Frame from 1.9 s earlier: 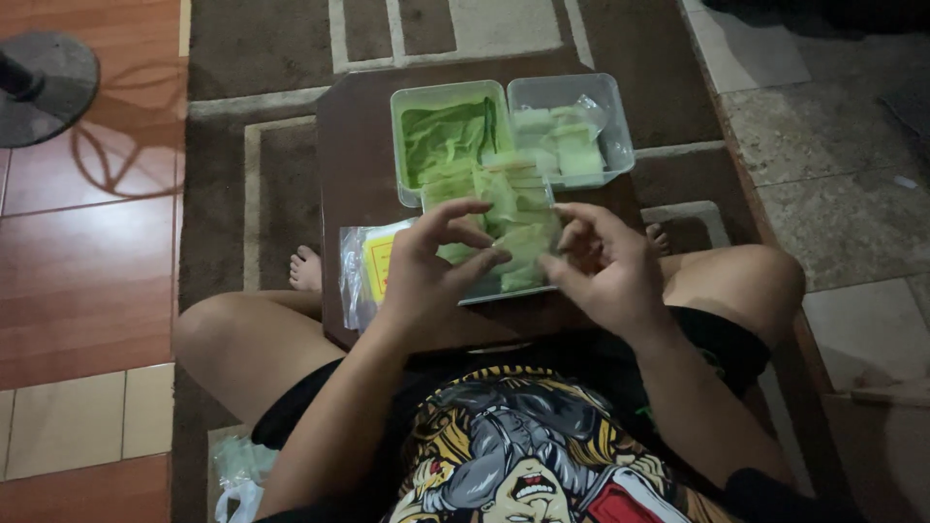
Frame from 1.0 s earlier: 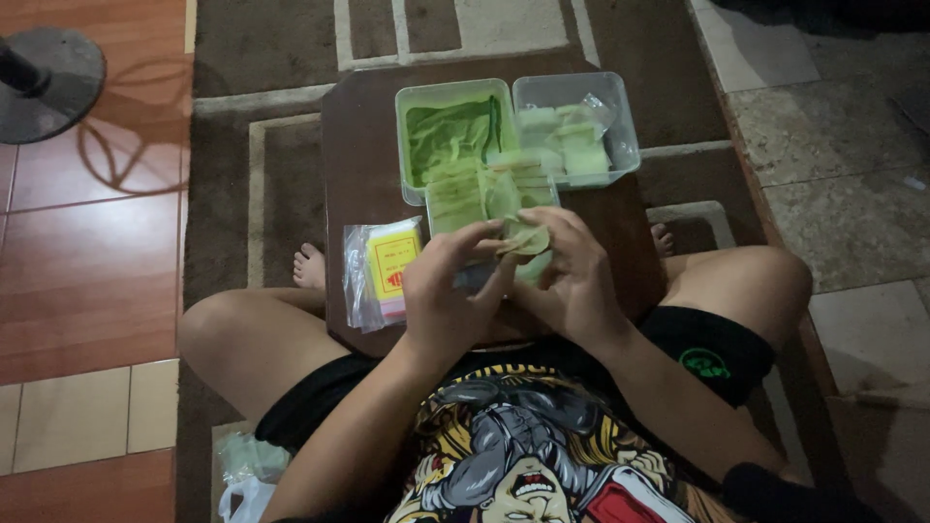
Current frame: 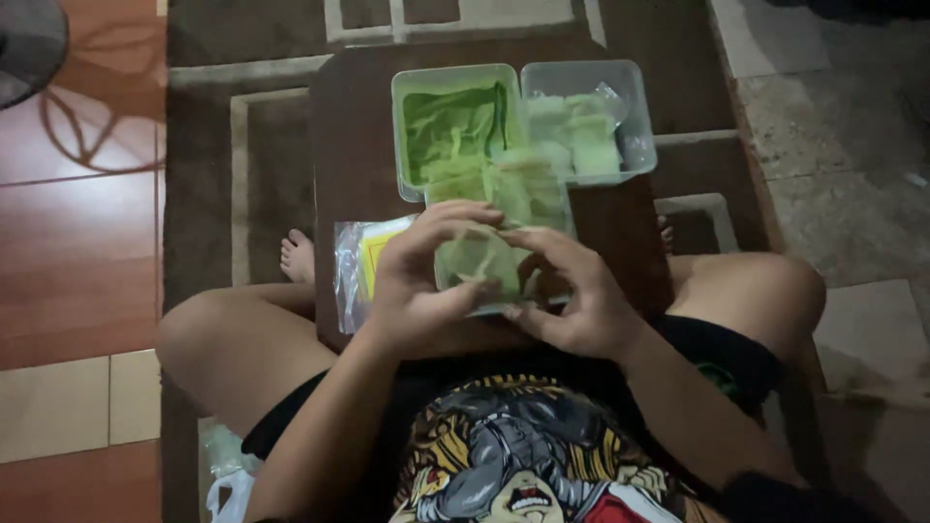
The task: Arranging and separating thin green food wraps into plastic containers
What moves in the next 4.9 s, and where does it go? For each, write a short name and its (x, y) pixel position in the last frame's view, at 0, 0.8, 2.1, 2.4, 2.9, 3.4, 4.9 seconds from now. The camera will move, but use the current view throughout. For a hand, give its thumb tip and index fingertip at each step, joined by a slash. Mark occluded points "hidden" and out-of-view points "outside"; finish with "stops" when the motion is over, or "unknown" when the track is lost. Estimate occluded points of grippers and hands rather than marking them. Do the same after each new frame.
small green-tinted plastic pouch: (477, 264) (366, 127) (364, 130) (364, 131) (378, 132) (405, 136) (391, 139)
green plastic spoon: (500, 116) (497, 139) (495, 119) (491, 119) (479, 109) (458, 108) (454, 101)
left hand: (502, 284)/(489, 239) (387, 144)/(372, 101) (389, 144)/(369, 105) (390, 146)/(373, 106) (405, 146)/(387, 104) (431, 152)/(410, 104) (417, 153)/(395, 107)
right hand: (506, 305)/(505, 233) (510, 102)/(491, 108) (513, 113)/(526, 100) (502, 106)/(511, 102) (503, 101)/(503, 90) (487, 102)/(484, 84) (489, 93)/(484, 80)

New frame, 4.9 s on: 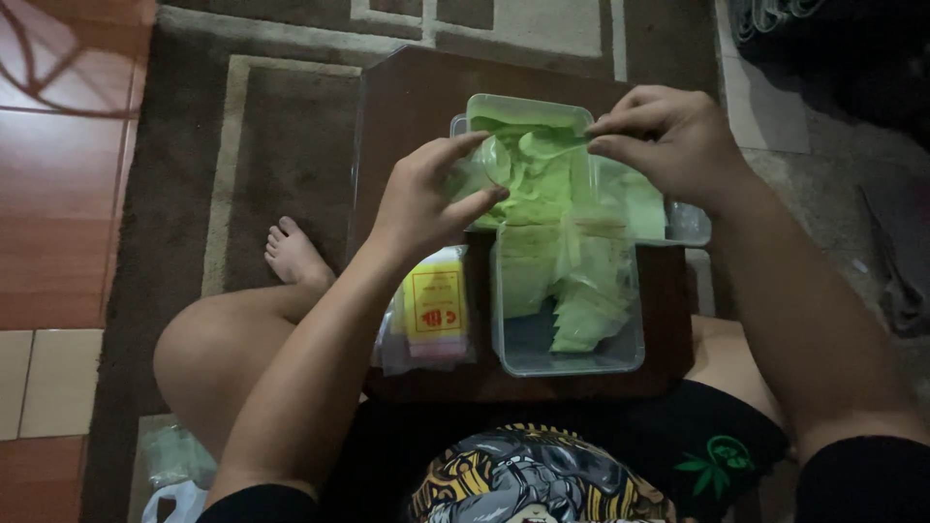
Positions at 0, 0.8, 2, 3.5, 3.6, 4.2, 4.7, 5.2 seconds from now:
small green-tinted plastic pouch: (477, 171) (469, 175) (620, 324) (595, 325) (591, 325) (609, 345) (599, 331) (593, 326)
green plastic spoon: (555, 147) (560, 170) hidden hidden hidden hidden hidden hidden
left hand: (504, 193)/(487, 138) (498, 193)/(482, 141) (647, 353)/(621, 291) (532, 291)/(533, 293) (543, 301)/(546, 295) (598, 352)/(617, 333) (648, 294)/(601, 267) (631, 273)/(620, 263)
right hand: (591, 146)/(589, 131) (583, 171)/(585, 163) (591, 382)/(640, 325) (621, 331)/(629, 323) (619, 333)/(627, 323) (625, 351)/(632, 334) (621, 332)/(633, 321) (627, 332)/(634, 318)

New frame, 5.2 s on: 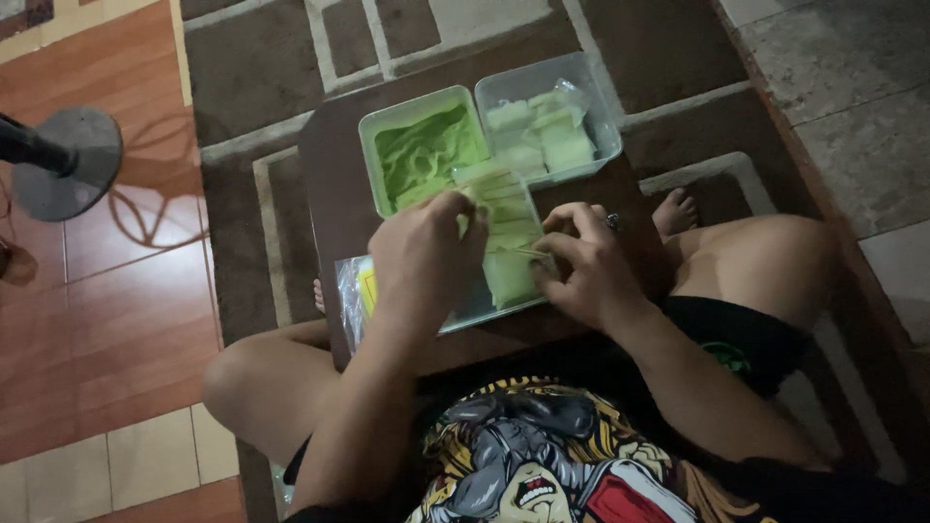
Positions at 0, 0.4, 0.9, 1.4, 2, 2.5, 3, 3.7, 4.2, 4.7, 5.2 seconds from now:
small green-tinted plastic pouch: hidden hidden hidden hidden hidden (460, 271) (442, 257) (441, 257) (459, 261) (425, 229) (317, 205)
left hand: (482, 216)/(472, 211) (426, 250)/(423, 252) (439, 255)/(436, 261) (443, 261)/(440, 239) (448, 215)/(449, 213) (446, 260)/(443, 261) (424, 253)/(422, 253) (440, 262)/(422, 233) (441, 260)/(409, 244) (419, 246)/(417, 248) (327, 197)/(315, 213)
right hand: (545, 268)/(542, 253) (534, 261)/(539, 249) (533, 262)/(539, 251) (536, 262)/(542, 248) (526, 262)/(542, 247) (529, 256)/(548, 209) (528, 252)/(547, 206) (537, 252)/(568, 193) (479, 269)/(496, 198) (437, 235)/(454, 232) (498, 203)/(495, 195)

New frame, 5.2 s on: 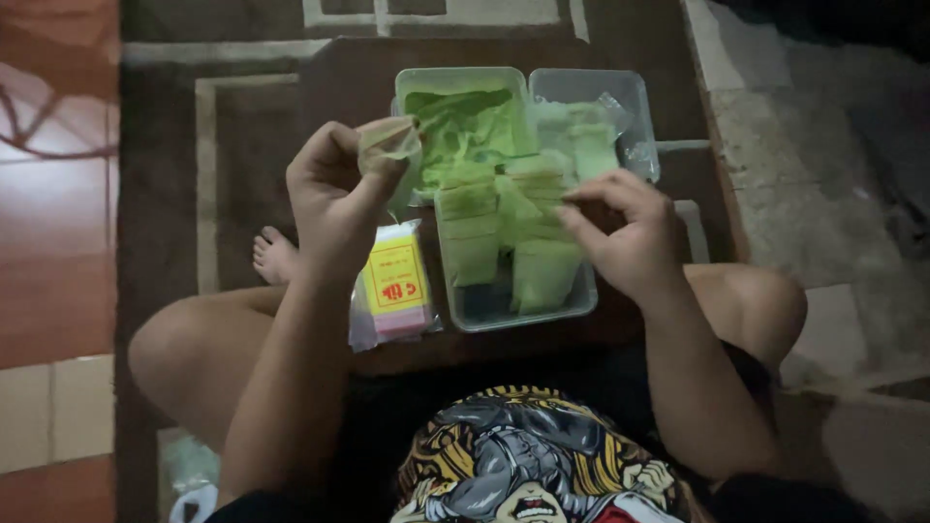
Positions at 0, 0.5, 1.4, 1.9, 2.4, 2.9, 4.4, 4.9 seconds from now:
small green-tinted plastic pouch: (389, 157) (306, 169) (348, 178) (380, 187) (388, 140) (401, 94) (421, 106) (436, 114)
green plastic spoon: hidden hidden hidden (504, 153) (504, 153) (504, 153) (492, 122) (524, 84)
left hand: (406, 151)/(384, 165) (283, 154)/(315, 146) (295, 142)/(384, 126) (354, 179)/(397, 140) (383, 162)/(412, 108) (410, 111)/(404, 68) (445, 135)/(426, 60) (453, 134)/(441, 78)
right hand: (565, 204)/(565, 195) (562, 195)/(564, 197) (507, 228)/(513, 193) (533, 220)/(541, 191) (643, 112)/(654, 38) (524, 134)/(526, 125) (509, 128)/(516, 139) (554, 69)/(550, 80)

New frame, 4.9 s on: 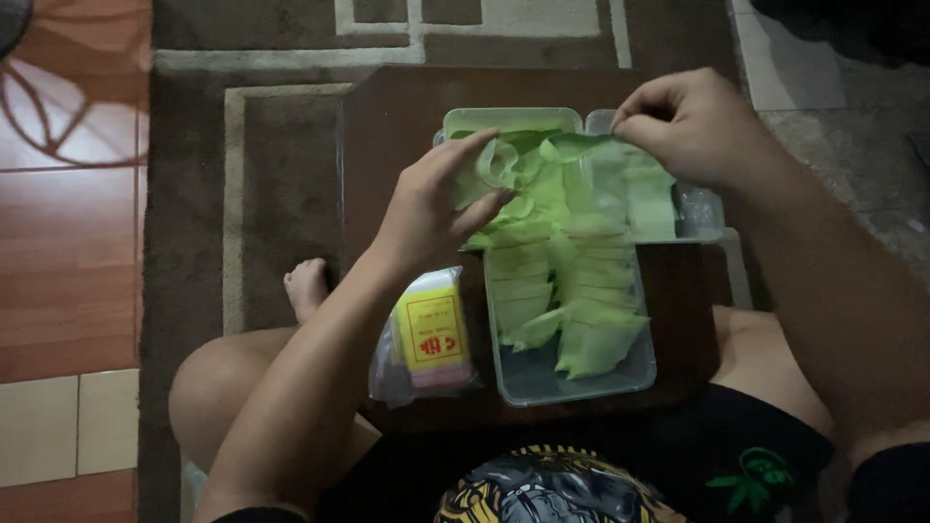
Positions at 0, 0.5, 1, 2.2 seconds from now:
green plastic spoon: (584, 141) (532, 155) (552, 189) (531, 131)
left hand: (505, 194)/(495, 136) (521, 204)/(506, 135) (501, 196)/(477, 122) (501, 192)/(479, 135)
right hand: (618, 126)/(612, 136) (572, 138)/(573, 150) (575, 169)/(577, 163) (585, 111)/(588, 111)

